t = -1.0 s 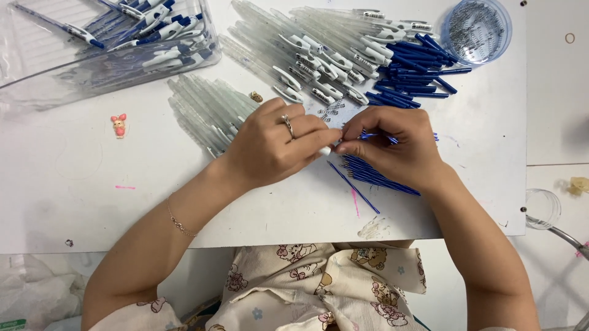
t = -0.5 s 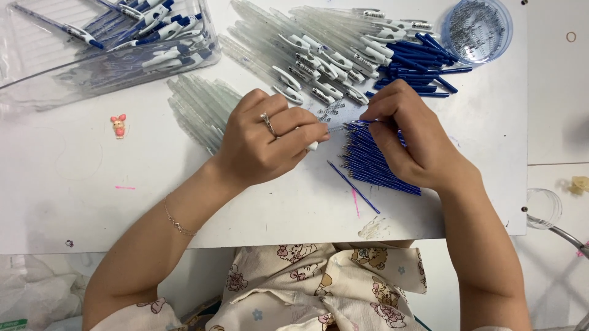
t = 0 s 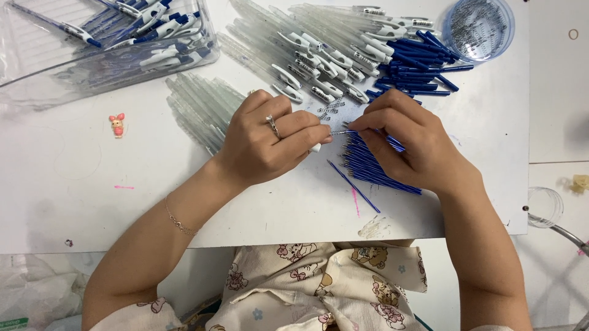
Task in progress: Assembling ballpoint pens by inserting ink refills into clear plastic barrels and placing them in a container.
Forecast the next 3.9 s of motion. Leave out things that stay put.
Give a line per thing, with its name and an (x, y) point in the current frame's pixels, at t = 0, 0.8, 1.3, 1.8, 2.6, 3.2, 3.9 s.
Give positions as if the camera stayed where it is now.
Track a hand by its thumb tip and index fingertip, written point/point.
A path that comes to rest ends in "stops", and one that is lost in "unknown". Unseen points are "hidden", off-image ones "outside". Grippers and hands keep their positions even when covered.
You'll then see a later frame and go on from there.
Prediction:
clear pen barrel with white grip: (314, 147) (307, 121) (303, 104) (248, 92) (315, 110) (335, 116) (343, 129)
thin blue ink refill: (359, 131) (339, 127) (361, 93) (241, 50) hidden hidden hidden
dark blue plastic pen plunger: hidden hidden hidden hidden (405, 103) (373, 119) (360, 128)
left hand: (327, 125)/(324, 131) (323, 128)/(335, 98) (297, 98)/(307, 92) (260, 101)/(259, 80) (302, 115)/(321, 97) (319, 118)/(330, 107) (323, 131)/(336, 125)
right hand: (365, 132)/(355, 129) (351, 124)/(344, 123) (420, 86)/(423, 88) (422, 129)/(423, 124) (429, 116)/(423, 104) (393, 119)/(394, 121) (369, 130)/(371, 127)

